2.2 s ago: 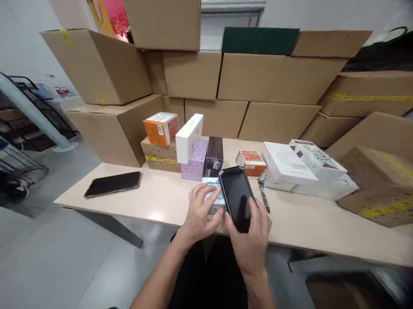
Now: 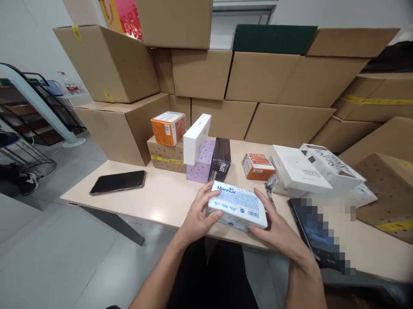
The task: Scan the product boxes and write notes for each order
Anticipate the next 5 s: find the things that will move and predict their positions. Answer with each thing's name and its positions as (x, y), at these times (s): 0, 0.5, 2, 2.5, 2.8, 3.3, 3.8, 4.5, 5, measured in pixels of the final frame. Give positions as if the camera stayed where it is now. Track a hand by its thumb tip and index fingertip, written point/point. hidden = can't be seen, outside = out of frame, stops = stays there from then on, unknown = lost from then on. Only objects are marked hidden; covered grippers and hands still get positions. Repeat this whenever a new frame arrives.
blue and white tissue pack: (237, 206) (262, 152) (223, 136) stops
small orange product box: (257, 167) hidden (237, 205) (235, 202) (234, 200) (235, 202) (242, 211) (237, 201) (234, 212)
left hand: (222, 212)/(221, 193) (211, 197)/(208, 187) (220, 202)/(220, 188) (217, 200)/(218, 189) (214, 198)/(213, 187) (216, 203)/(215, 184) (222, 203)/(222, 187) (227, 216)/(220, 184) (220, 203)/(219, 192)
right hand: (247, 222)/(252, 190) (260, 168)/(292, 149) (260, 205)/(249, 204) (239, 218)/(250, 196) (251, 208)/(250, 200) (247, 215)/(252, 199) (260, 208)/(259, 198) (258, 205)/(251, 191) (267, 201)/(270, 207)

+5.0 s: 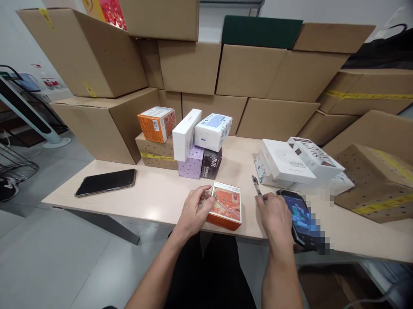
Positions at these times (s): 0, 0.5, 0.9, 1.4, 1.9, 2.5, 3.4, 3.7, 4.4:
black handheld scanner: (301, 219) (301, 219) (301, 219) (301, 219) (301, 219) (301, 219) (283, 217) (244, 204) (237, 203)
black pen: (259, 191) (280, 191) (254, 183) (245, 181) (247, 182) (256, 191) (251, 194) stops
left hand: (212, 198)/(211, 188) (226, 218)/(225, 199) (227, 218)/(227, 198) (227, 218)/(227, 197) (227, 218)/(226, 197) (224, 215)/(224, 196) (225, 214)/(224, 194) (223, 214)/(221, 189) (222, 214)/(220, 188)
right hand: (258, 194)/(260, 199) (267, 187)/(266, 188) (234, 183)/(232, 187) (229, 184)/(227, 190) (229, 183)/(227, 190) (252, 197)/(258, 198) (276, 226)/(295, 214) (236, 217)/(256, 195) (228, 215)/(250, 195)

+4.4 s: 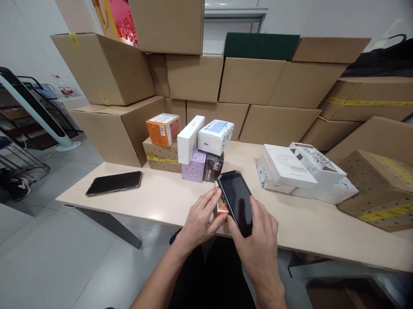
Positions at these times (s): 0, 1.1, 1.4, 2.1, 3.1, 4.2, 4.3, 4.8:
black handheld scanner: (237, 203) (302, 229) (303, 226) (309, 229) stops
small orange product box: (222, 204) (230, 201) (230, 201) (234, 174) (231, 166) stops
white power bank box: (288, 166) (288, 166) (288, 166) (288, 166) (301, 165) (219, 198) (220, 197) (219, 194)
left hand: (223, 215)/(222, 190) (225, 215)/(219, 188) (225, 216)/(221, 190) (217, 211)/(219, 191) (214, 205)/(219, 193) (197, 199)/(196, 181) (198, 201)/(194, 181) (194, 198)/(190, 176)
right hand: (229, 216)/(250, 197) (294, 236)/(317, 226) (289, 230)/(310, 217) (227, 181)/(237, 168) (319, 201)/(320, 193) (246, 207)/(252, 192) stops

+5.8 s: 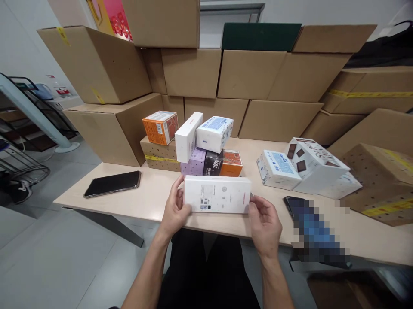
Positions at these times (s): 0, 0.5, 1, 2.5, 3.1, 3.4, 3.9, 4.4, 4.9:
black handheld scanner: (314, 229) (314, 229) (314, 229) (314, 229) (314, 229) (314, 227) (302, 223) (228, 205) (224, 204)
black pen: (256, 184) (269, 185) (285, 185) (233, 181) (254, 192) (242, 186) stops
left hand: (191, 204)/(184, 176) (192, 206)/(193, 194) (206, 217)/(212, 203) (208, 216)/(211, 209) (208, 212)/(211, 207) (208, 213)/(211, 207) (214, 209)/(218, 204) (212, 209)/(216, 193) (214, 211)/(216, 191)
right hand: (251, 204)/(253, 198) (253, 196)/(255, 193) (272, 193)/(274, 198) (223, 182)/(223, 188) (258, 197)/(261, 198) (277, 206)/(284, 201) (294, 227)/(317, 222) (224, 216)/(243, 198) (222, 215)/(240, 198)

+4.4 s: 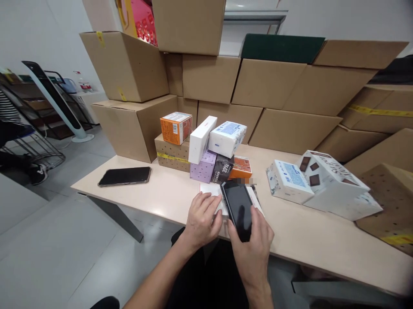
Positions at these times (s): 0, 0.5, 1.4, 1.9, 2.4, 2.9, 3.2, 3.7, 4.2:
black handheld scanner: (239, 209) (237, 207) (236, 207) (282, 223) (336, 243) (341, 253) stops
white power bank box: (226, 202) (223, 202) (224, 201) (232, 201) (232, 201) (240, 204) (277, 199) (256, 170) (258, 169)
left hand: (219, 212)/(224, 196) (220, 214)/(224, 194) (220, 215)/(225, 194) (215, 206)/(216, 189) (211, 201)/(204, 182) (211, 208)/(205, 187) (213, 209)/(205, 186) (213, 206)/(210, 186) (213, 207)/(213, 187)

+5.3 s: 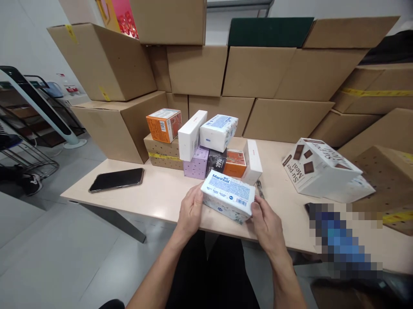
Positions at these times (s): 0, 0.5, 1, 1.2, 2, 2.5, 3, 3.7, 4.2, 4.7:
black pen: (260, 188) (260, 188) (260, 188) (260, 188) (260, 188) (261, 194) (301, 238) (264, 241) (272, 243) (297, 229)
blue and white tissue pack: (228, 196) (225, 189) (219, 191) (218, 192) (217, 204) (219, 207) (223, 203) (222, 202) (224, 204) (225, 204)
left hand: (199, 191)/(203, 182) (196, 192)/(201, 189) (211, 217)/(205, 185) (215, 217)/(192, 182) (219, 228)/(197, 191) (218, 218)/(207, 189) (218, 216)/(207, 184) stops
right hand: (254, 203)/(251, 195) (253, 203)/(250, 193) (245, 205)/(248, 185) (245, 204)/(249, 186) (255, 219)/(236, 195) (263, 198)/(267, 203) (291, 225)/(287, 217) (241, 217)/(238, 208) (243, 217)/(240, 208) (280, 210)/(280, 195)

